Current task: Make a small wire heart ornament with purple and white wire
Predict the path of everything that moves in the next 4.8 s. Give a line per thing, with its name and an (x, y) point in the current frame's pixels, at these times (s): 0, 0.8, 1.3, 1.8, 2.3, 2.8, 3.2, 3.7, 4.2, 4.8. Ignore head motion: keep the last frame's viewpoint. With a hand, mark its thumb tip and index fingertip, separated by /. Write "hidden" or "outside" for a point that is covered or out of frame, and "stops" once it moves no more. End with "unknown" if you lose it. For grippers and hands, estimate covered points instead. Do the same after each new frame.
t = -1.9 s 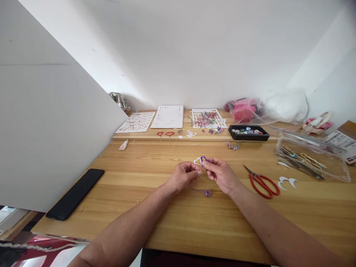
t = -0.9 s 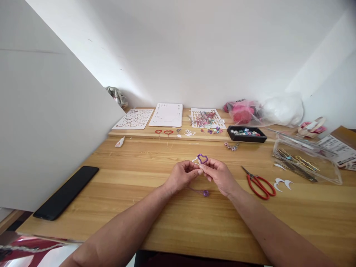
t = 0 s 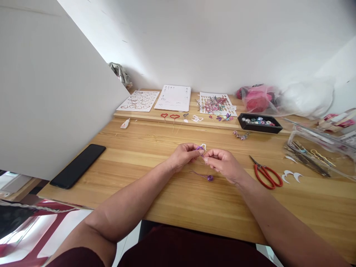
purple wrapped heart: (200, 149) (197, 150) (196, 148) (197, 153) (197, 154) (197, 156) (197, 156) (206, 134) (216, 122) (207, 121)
left hand: (206, 151)/(202, 153) (208, 151)/(201, 154) (206, 149)/(200, 152) (204, 145)/(200, 150) (203, 144)/(198, 151) (202, 145)/(198, 152) (203, 145)/(197, 152) (191, 136)/(193, 140) (199, 146)/(199, 148) (199, 149)/(200, 150)
right hand: (203, 159)/(205, 161) (201, 157)/(207, 163) (201, 155)/(205, 159) (201, 155)/(203, 158) (204, 157)/(207, 160) (203, 160)/(206, 163) (203, 163)/(209, 167) (209, 142)/(214, 147) (207, 122)/(210, 127) (211, 127)/(208, 123)

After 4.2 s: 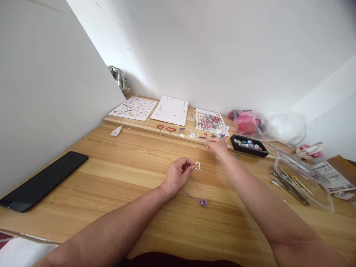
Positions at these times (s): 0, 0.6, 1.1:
purple wrapped heart: (212, 141) (203, 138) (203, 139)
right hand: (203, 140)/(205, 144) (206, 145)/(204, 140) (208, 155)/(206, 154)

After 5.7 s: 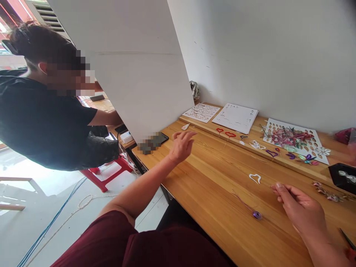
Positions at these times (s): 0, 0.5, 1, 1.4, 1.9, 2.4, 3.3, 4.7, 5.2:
thin gold wire: hidden (264, 180) (267, 180) (261, 177) (261, 177) (261, 177) (258, 163) (258, 166) (258, 167)
left hand: (192, 140)/(196, 134) (262, 174)/(242, 171) (267, 176)/(248, 173) (253, 165)/(243, 166) (250, 165)/(244, 166) (250, 166)/(245, 166) (241, 157)/(246, 158) (245, 161)/(245, 161) (245, 162)/(245, 163)

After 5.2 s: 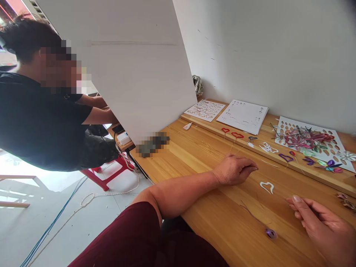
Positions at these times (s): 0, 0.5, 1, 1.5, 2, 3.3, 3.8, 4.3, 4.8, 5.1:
thin gold wire: (273, 176) (273, 175) (268, 178) (273, 192) hidden hidden hidden hidden hidden hidden
left hand: (257, 169)/(257, 170) (253, 168)/(258, 169) (246, 164)/(253, 167) (255, 183)/(261, 185) (254, 181)/(256, 183) (221, 200)/(213, 199) (218, 174)/(212, 185) (222, 179)/(217, 190) (226, 185)/(226, 190) (267, 210)/(271, 199)
right hand: (290, 198)/(290, 200) (290, 197)/(289, 200) (292, 196)/(285, 200) (290, 200)/(284, 196) (268, 241)/(277, 233) unknown

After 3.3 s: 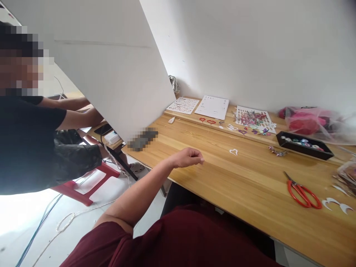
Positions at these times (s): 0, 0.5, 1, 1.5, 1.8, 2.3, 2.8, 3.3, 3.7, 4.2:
left hand: (206, 161)/(201, 164) (202, 145)/(199, 155) (205, 145)/(202, 156) (207, 147)/(208, 154) (228, 147)/(231, 145) outside/(346, 183) (233, 129)/(225, 134) (343, 119)/(344, 123) unknown

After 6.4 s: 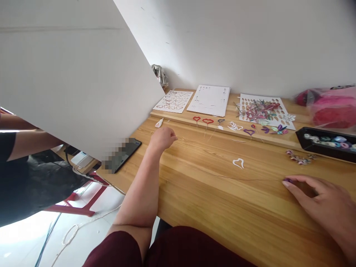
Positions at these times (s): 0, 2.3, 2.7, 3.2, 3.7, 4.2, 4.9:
purple thread spool: (288, 180) hidden (279, 180) stops
thin gold wire: (198, 145) (204, 134) (194, 129) (196, 132) (199, 131) (195, 129) (200, 128)
left hand: (177, 139)/(174, 141) (183, 126)/(182, 129) (190, 129)/(188, 132) (194, 131)/(192, 133) (190, 129)/(188, 132) stops
right hand: (286, 182)/(288, 181) (256, 164)/(256, 160) (199, 128)/(200, 124) (199, 128)/(199, 126) (211, 122)/(214, 125) (197, 129)/(200, 126) (214, 120)/(217, 122)

